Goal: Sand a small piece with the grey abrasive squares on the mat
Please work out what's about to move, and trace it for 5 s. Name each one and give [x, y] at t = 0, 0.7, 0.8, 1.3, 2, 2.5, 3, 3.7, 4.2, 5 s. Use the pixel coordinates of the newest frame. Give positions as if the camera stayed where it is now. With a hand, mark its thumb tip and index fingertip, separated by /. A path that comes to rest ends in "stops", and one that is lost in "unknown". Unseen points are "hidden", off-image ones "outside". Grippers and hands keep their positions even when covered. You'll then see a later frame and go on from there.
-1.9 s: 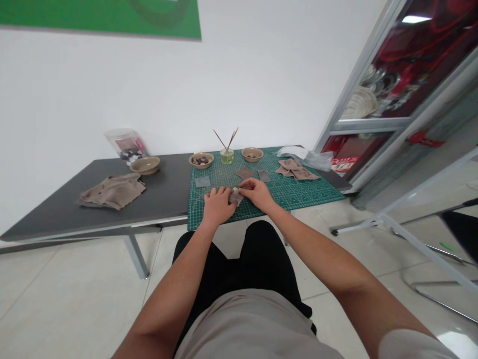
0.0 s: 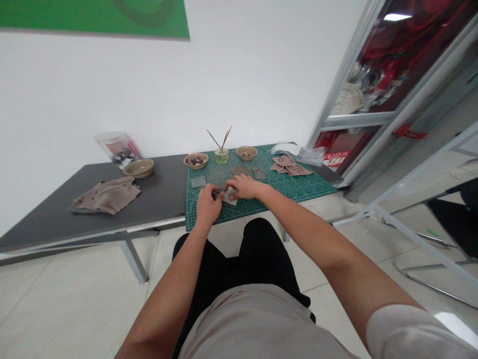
grey sandpaper square: [229, 195] [229, 195] [230, 195] [236, 172] [234, 162] [215, 172] [219, 172] stops
grey sandpaper square: [199, 182] [199, 182] [199, 182] [199, 182] [199, 182] [199, 182] [199, 182] [205, 181] [226, 194] [228, 195]
small dark workpiece: [217, 193] [217, 193] [217, 194] [215, 194] [216, 196] [217, 198] [208, 200] [206, 201] [209, 198] [218, 194]
left hand: [221, 193]/[219, 191] [220, 194]/[219, 192] [220, 194]/[219, 192] [220, 193]/[219, 193] [223, 195]/[219, 193] [221, 197]/[219, 196] [214, 197]/[210, 196] [211, 198]/[207, 195] [213, 196]/[215, 190] [221, 195]/[222, 193]
right hand: [230, 198]/[225, 190] [231, 199]/[223, 192] [231, 199]/[223, 192] [236, 175]/[237, 169] [234, 163]/[235, 163] [216, 174]/[217, 176] [193, 193]/[190, 175] [202, 177]/[203, 175] [228, 190]/[226, 187] [226, 196]/[224, 191]

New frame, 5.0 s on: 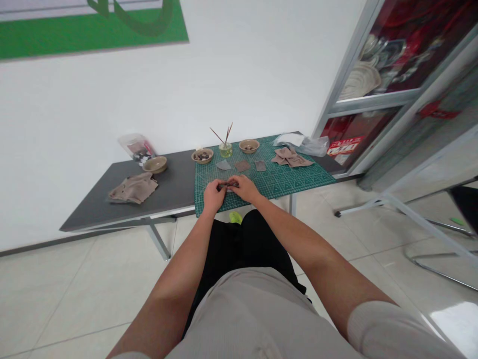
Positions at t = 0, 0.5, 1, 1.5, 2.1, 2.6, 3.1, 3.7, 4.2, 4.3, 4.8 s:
grey sandpaper square: [231, 186] [235, 185] [232, 180] [231, 182] [227, 184] [228, 177] [226, 178] [223, 183] [225, 185] [226, 184] [228, 175]
right hand: [229, 188]/[227, 183] [235, 181]/[233, 177] [233, 176]/[234, 170] [231, 180]/[231, 177] [223, 187]/[223, 179] [229, 178]/[225, 177] [220, 182]/[220, 175] [217, 178]/[221, 181] [219, 179]/[226, 180] [219, 177]/[227, 179] [224, 175]/[228, 170]

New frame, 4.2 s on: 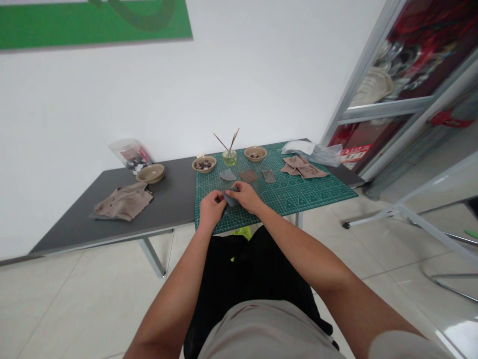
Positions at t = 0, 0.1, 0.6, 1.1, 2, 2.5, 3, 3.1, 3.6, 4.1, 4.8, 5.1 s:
grey sandpaper square: [231, 198] [232, 197] [234, 187] [234, 185] [230, 187] [230, 187] [237, 187] [237, 187] [234, 271] [235, 241] [237, 196] [230, 188]
left hand: [225, 198]/[225, 202] [225, 198]/[225, 201] [224, 194]/[223, 195] [223, 194]/[222, 193] stops
right hand: [224, 192]/[232, 192] [225, 190]/[233, 191] [230, 187]/[234, 181] [231, 189]/[229, 185] [234, 185]/[229, 182] [233, 184]/[232, 182] [236, 183]/[239, 183] [236, 185]/[241, 184] [230, 190]/[235, 184] [228, 271]/[229, 252] [235, 189]/[233, 178] [227, 179]/[232, 181]

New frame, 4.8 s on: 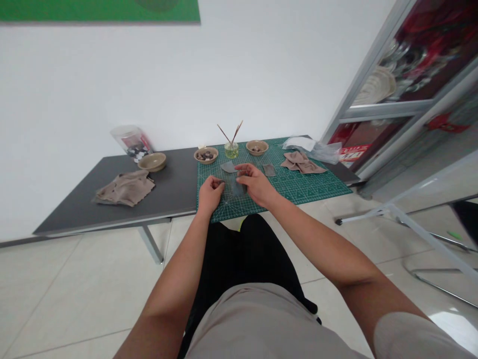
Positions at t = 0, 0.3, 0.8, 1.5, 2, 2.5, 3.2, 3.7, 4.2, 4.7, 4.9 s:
grey sandpaper square: [238, 186] [231, 179] [230, 181] [232, 180] [233, 181] [233, 184] [234, 182] stops
right hand: [237, 180]/[235, 169] [229, 170]/[233, 172] [222, 181]/[226, 178] [224, 186]/[229, 182] [226, 188]/[228, 186] [225, 187]/[228, 186] [225, 189]/[228, 186] [226, 188]/[231, 186] [227, 186]/[235, 184] [230, 183]/[229, 181] [230, 181]/[234, 179]

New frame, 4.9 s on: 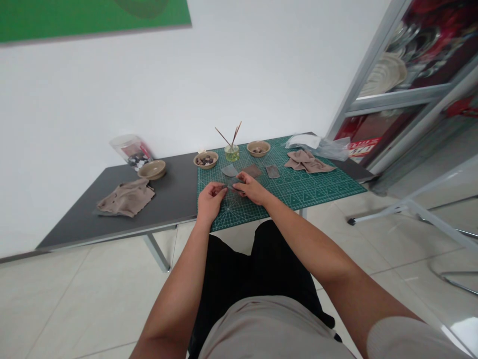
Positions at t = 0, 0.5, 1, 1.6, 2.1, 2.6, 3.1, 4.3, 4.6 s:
left hand: [226, 189]/[224, 188] [228, 191]/[227, 191] [229, 194]/[228, 195] [229, 196]/[227, 199] [230, 196]/[228, 200] [231, 195]/[227, 199] [231, 195]/[229, 199] [232, 186]/[231, 196] [233, 191]/[230, 194]

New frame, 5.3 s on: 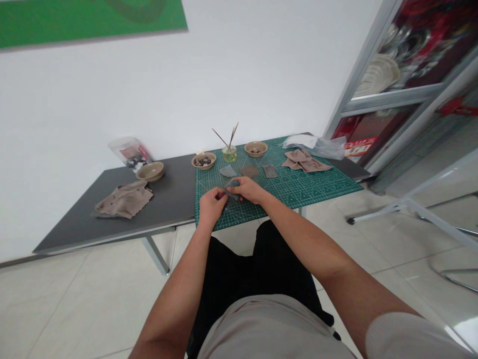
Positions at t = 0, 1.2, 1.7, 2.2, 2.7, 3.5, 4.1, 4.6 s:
right hand: [223, 191]/[227, 191] [224, 196]/[232, 192] [224, 195]/[233, 190] [226, 190]/[235, 185] [225, 190]/[229, 185] [225, 192]/[228, 186] [226, 196]/[227, 190] [227, 194]/[229, 190]

